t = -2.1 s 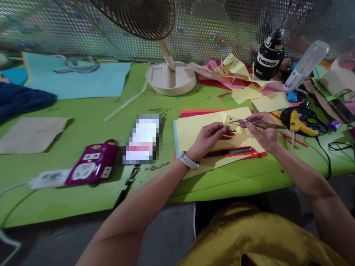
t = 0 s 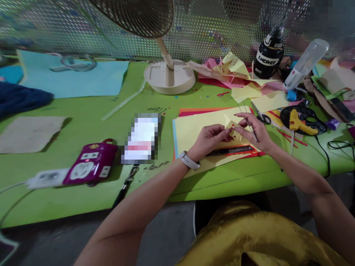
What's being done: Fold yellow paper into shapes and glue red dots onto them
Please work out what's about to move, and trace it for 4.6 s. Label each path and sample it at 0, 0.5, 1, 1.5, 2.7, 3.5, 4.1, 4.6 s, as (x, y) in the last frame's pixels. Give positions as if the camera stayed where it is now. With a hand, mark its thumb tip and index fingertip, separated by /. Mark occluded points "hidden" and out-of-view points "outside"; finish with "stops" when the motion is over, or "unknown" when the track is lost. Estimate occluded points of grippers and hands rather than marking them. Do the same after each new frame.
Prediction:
folded yellow paper with red dots: (233, 126) (232, 126) (232, 126) (233, 126) (232, 127) (234, 126) (219, 111) (213, 109)
metal tweezers: (252, 127) (252, 127) (252, 125) (253, 125) (253, 130) (257, 129) (258, 113) (249, 114)
left hand: (234, 131)/(230, 136) (234, 131)/(230, 136) (234, 131)/(230, 136) (235, 131)/(230, 136) (234, 131)/(230, 137) (229, 127)/(229, 131) (214, 113)/(213, 116) (206, 110)/(205, 114)
right hand: (233, 129)/(234, 117) (233, 129)/(234, 118) (235, 126)/(236, 116) (235, 126)/(236, 115) (234, 128)/(233, 118) (238, 123)/(236, 115) (252, 117)/(247, 112) (252, 115)/(240, 112)

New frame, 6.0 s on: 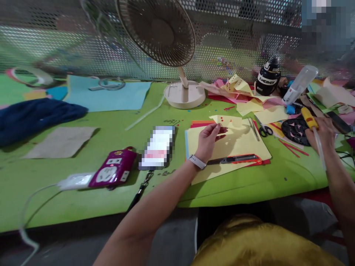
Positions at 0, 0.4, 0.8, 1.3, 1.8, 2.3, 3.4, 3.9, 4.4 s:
yellow hot glue gun: (310, 120) (253, 120) (254, 125) (253, 129) (252, 131) stops
right hand: (308, 128)/(307, 120) (252, 133)/(249, 129) (252, 136)/(249, 133) (246, 138)/(247, 135) (243, 138)/(245, 136) (241, 137)/(241, 132) stops

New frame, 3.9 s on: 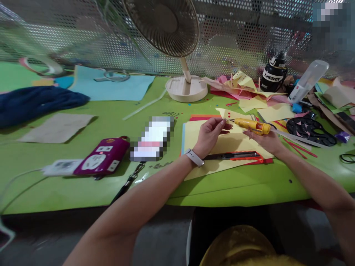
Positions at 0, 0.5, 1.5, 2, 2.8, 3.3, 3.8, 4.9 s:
folded yellow paper with red dots: (230, 115) (230, 115) (230, 115) (230, 115) (228, 115) (223, 112) (223, 112) (224, 114)
metal tweezers: (255, 118) (255, 118) (255, 118) (255, 118) (255, 118) (255, 118) (255, 118) (271, 109)
yellow hot glue gun: (252, 126) (251, 125) (251, 126) (251, 126) (268, 115) (301, 127) (305, 135) (305, 135)
left hand: (228, 120)/(225, 122) (228, 119)/(225, 123) (228, 119)/(224, 123) (228, 119)/(224, 123) (225, 118)/(221, 121) (219, 114)/(217, 118) stops
right hand: (242, 133)/(242, 128) (242, 133)/(242, 128) (242, 133)/(242, 128) (242, 133)/(241, 127) (263, 115)/(265, 111) (298, 135)/(303, 124) (277, 129)/(275, 128) (270, 109)/(270, 104)

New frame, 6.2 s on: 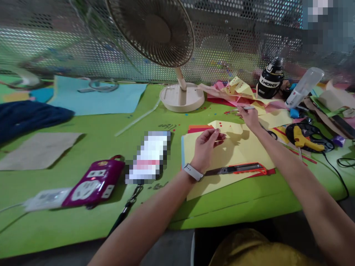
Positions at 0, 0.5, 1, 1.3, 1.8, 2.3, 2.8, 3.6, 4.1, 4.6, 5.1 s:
metal tweezers: (244, 108) (242, 109) (241, 110) (242, 109) (249, 97) (251, 125) stops
right hand: (235, 104)/(236, 109) (234, 107)/(234, 110) (234, 108)/(233, 111) (234, 107)/(235, 111) (242, 90)/(240, 94) (242, 123)/(241, 123) (247, 120)/(245, 121) stops

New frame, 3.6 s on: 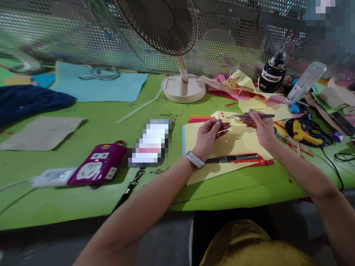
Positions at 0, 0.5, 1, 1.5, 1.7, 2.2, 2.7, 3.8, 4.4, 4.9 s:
folded yellow paper with red dots: (226, 117) (227, 118) (228, 118) (229, 118) (228, 118) (229, 118) (229, 119) (230, 119) (230, 119) (233, 120)
metal tweezers: (252, 116) (252, 116) (252, 116) (252, 117) (253, 116) (253, 117) (253, 117) (253, 117) (253, 117) (264, 108)
right hand: (249, 109)/(246, 114) (249, 109)/(247, 114) (249, 110)/(246, 114) (249, 111)/(248, 114) (250, 110)/(247, 114) (248, 111)/(246, 114) (248, 111)/(247, 115) (248, 111)/(246, 115) (249, 111)/(246, 115) (262, 103)/(255, 104)

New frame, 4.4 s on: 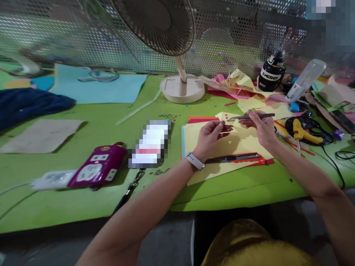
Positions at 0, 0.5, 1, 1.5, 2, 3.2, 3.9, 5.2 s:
folded yellow paper with red dots: (230, 118) (232, 120) (235, 123) (228, 126) (226, 126) (231, 119) (237, 112) (212, 115)
metal tweezers: (252, 116) (263, 107) (254, 119) (246, 129) (241, 124) (252, 118) (258, 114) (238, 123)
left hand: (226, 122)/(224, 126) (227, 122)/(224, 126) (232, 127)/(229, 128) (230, 125)/(228, 126) (230, 125)/(226, 127) (230, 128)/(229, 124) (234, 127)/(232, 132) (215, 113)/(215, 118)
right hand: (248, 110)/(246, 114) (261, 101)/(254, 103) (240, 122)/(239, 114) (234, 130)/(231, 125) (233, 131)/(231, 126) (240, 122)/(241, 114) (244, 117)/(247, 109) (243, 122)/(233, 123)

